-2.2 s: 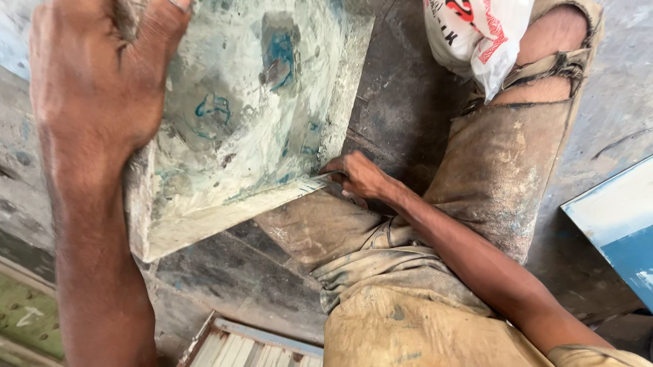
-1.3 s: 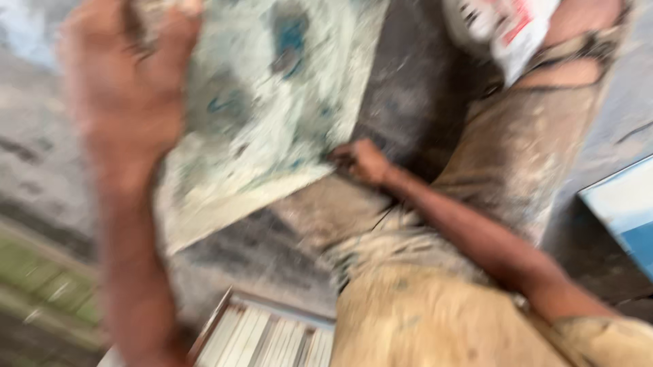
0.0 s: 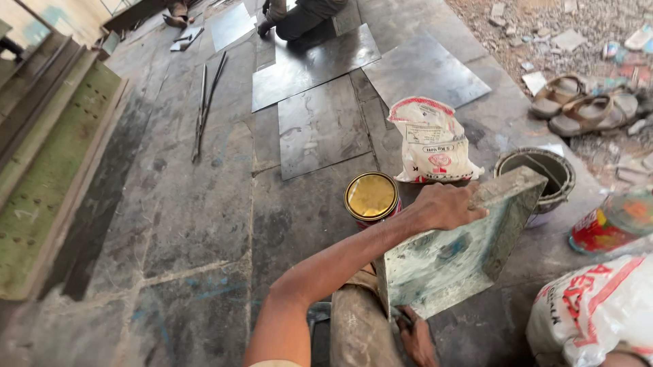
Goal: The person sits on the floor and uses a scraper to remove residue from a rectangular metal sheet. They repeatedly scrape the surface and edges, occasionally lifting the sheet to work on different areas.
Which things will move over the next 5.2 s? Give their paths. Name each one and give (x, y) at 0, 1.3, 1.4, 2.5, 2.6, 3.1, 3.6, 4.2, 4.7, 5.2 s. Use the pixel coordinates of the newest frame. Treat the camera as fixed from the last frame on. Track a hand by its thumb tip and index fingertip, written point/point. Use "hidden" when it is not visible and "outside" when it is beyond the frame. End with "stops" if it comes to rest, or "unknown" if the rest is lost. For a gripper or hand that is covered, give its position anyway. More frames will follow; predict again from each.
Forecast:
paint-stained rectangular metal tray: (456, 248) (461, 247) (460, 248) (436, 246) (432, 247) (421, 257) (427, 260) (423, 260) stops
small flat metal scraper: (399, 315) (400, 314) (400, 314) (432, 304) (438, 291) (449, 251) (452, 234) (463, 225) (419, 248) (430, 240)
left hand: (484, 215)/(473, 183) (493, 215)/(479, 181) (493, 215)/(478, 182) (459, 212)/(438, 200) (450, 212)/(436, 187) (428, 230)/(416, 201) (434, 228)/(427, 203) (430, 227)/(424, 204) (425, 224)/(422, 201) (418, 220)/(421, 211)
right hand: (397, 314)/(395, 303) (397, 312)/(396, 300) (397, 313)/(396, 301) (424, 302)/(424, 294) (436, 295)/(438, 288) (461, 242)/(453, 242) (462, 227)/(456, 225) (460, 223)/(460, 222) (418, 248)/(418, 245) (421, 242)/(431, 226)

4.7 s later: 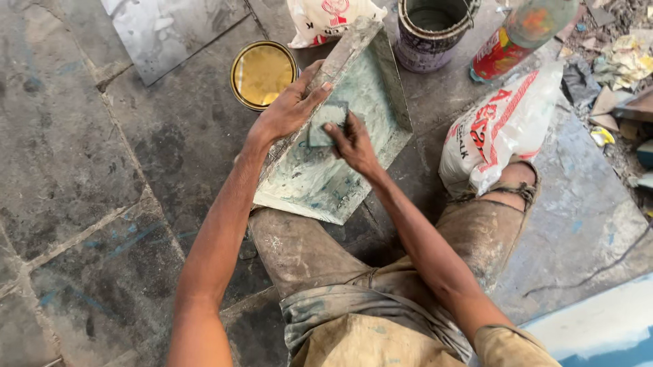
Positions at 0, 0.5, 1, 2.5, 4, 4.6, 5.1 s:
paint-stained rectangular metal tray: (333, 131) (333, 130) (335, 126) (348, 139) (368, 139) (372, 137) (364, 137)
small flat metal scraper: (328, 122) (337, 110) (347, 85) (284, 166) (310, 171) (316, 180) (307, 186)
left hand: (328, 91)/(318, 62) (318, 88)/(321, 76) (313, 92)/(313, 70) (316, 106)/(312, 81) (364, 85)/(354, 53) (370, 111)/(361, 64) (361, 110)/(356, 70)
right hand: (327, 123)/(326, 119) (329, 114)/(336, 92) (329, 79)/(339, 66) (277, 179)/(281, 165) (305, 172)/(321, 167) (326, 167)/(328, 169) (319, 180)/(317, 178)

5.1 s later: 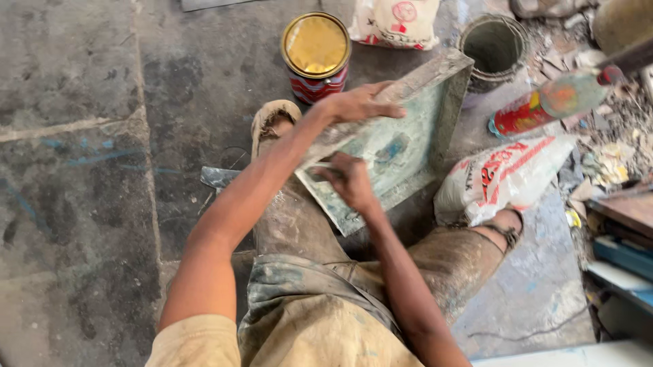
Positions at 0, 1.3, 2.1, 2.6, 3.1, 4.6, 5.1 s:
paint-stained rectangular metal tray: (388, 145) (396, 151) (391, 156) (390, 161) (388, 158) stops
small flat metal scraper: (319, 169) (359, 163) (352, 152) (318, 171) (346, 157) (420, 127) (394, 147)
right hand: (333, 168)/(331, 165) (344, 170)/(345, 166) (343, 164)/(339, 160) (336, 168)/(333, 164) (342, 161)/(338, 154) (413, 121)/(424, 111) (392, 138)/(396, 130)

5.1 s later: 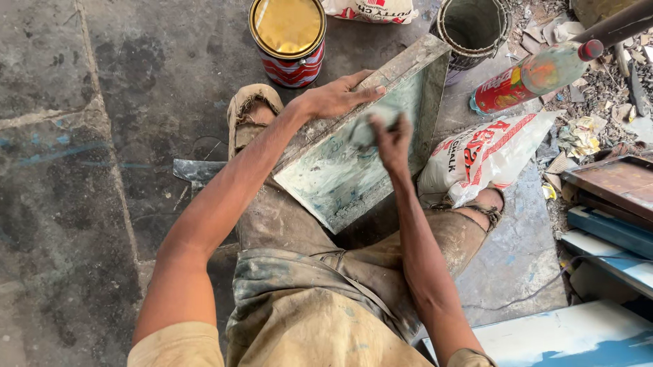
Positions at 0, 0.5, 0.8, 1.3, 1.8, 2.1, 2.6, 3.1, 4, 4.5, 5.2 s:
paint-stained rectangular metal tray: (365, 138) (366, 137) (363, 138) (356, 140) (356, 142) (359, 139) (355, 140) (358, 154) (364, 151) (365, 146) (360, 138)
small flat metal scraper: (373, 128) (396, 107) (346, 132) (382, 105) (343, 120) (361, 117) (356, 119) (355, 118) (366, 106) (357, 109) (444, 88)
left hand: (378, 94)/(380, 74) (377, 93)/(381, 78) (373, 92)/(373, 73) (361, 91)/(368, 84) (350, 97)/(356, 92) (350, 97)/(360, 93) (348, 95)/(354, 95) (357, 97)/(363, 89) (365, 94)/(368, 87) (366, 87)/(366, 76) (364, 78)/(368, 69)
right hand: (370, 119)/(374, 111) (393, 96)/(403, 88) (344, 121)/(350, 115) (379, 94)/(388, 87) (339, 112)/(350, 100) (350, 108)/(357, 104) (353, 108)/(358, 107) (358, 103)/(359, 104) (365, 96)/(369, 95) (360, 95)/(362, 94) (447, 87)/(442, 85)

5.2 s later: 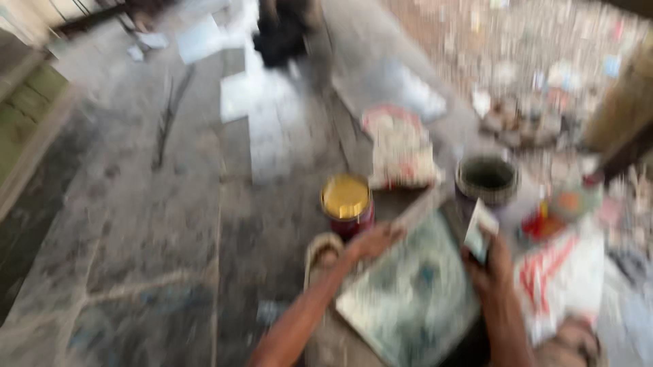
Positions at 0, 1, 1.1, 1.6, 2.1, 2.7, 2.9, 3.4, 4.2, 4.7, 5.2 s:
paint-stained rectangular metal tray: (413, 280) (396, 284) (392, 289) (385, 276) stops
small flat metal scraper: (481, 230) (406, 279) (395, 282) (395, 285) (389, 266) (377, 260) (367, 278) (372, 269) (362, 291) (357, 308) (393, 257)
left hand: (405, 230)/(409, 223) (372, 283)/(375, 245) (367, 292)/(370, 254) (358, 272)/(360, 237) (358, 240)/(367, 236) (362, 239)/(372, 237) (358, 237)/(370, 235) (361, 238)/(371, 235) (360, 239)/(368, 237) (357, 240)/(364, 238) (360, 240)/(358, 253)
right hand: (482, 229)/(478, 228) (402, 276)/(407, 274) (393, 277)/(398, 274) (390, 282)/(394, 278) (382, 258)/(390, 256) (368, 256)/(371, 255) (361, 269)/(364, 265) (365, 260)/(370, 258) (358, 283)/(363, 280) (349, 302)/(356, 295) (384, 258)/(388, 250)

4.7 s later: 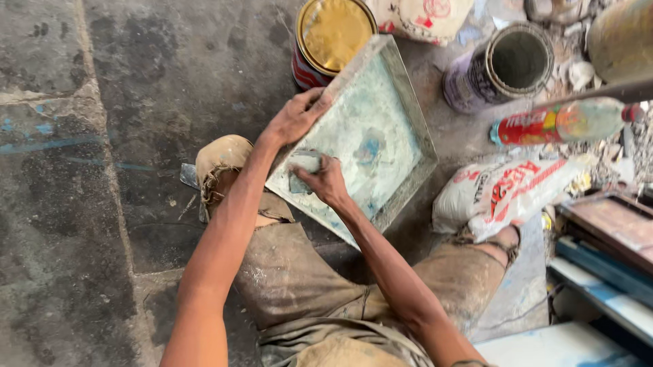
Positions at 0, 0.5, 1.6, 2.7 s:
small flat metal scraper: (304, 171) (358, 123) (354, 145) (357, 148)
left hand: (330, 98)/(331, 91) (335, 100)/(319, 110) (341, 116)/(321, 116) (342, 113)/(328, 103)
right hand: (297, 165)/(304, 157) (349, 122)/(354, 112) (343, 147)/(342, 142) (351, 154)/(341, 150)

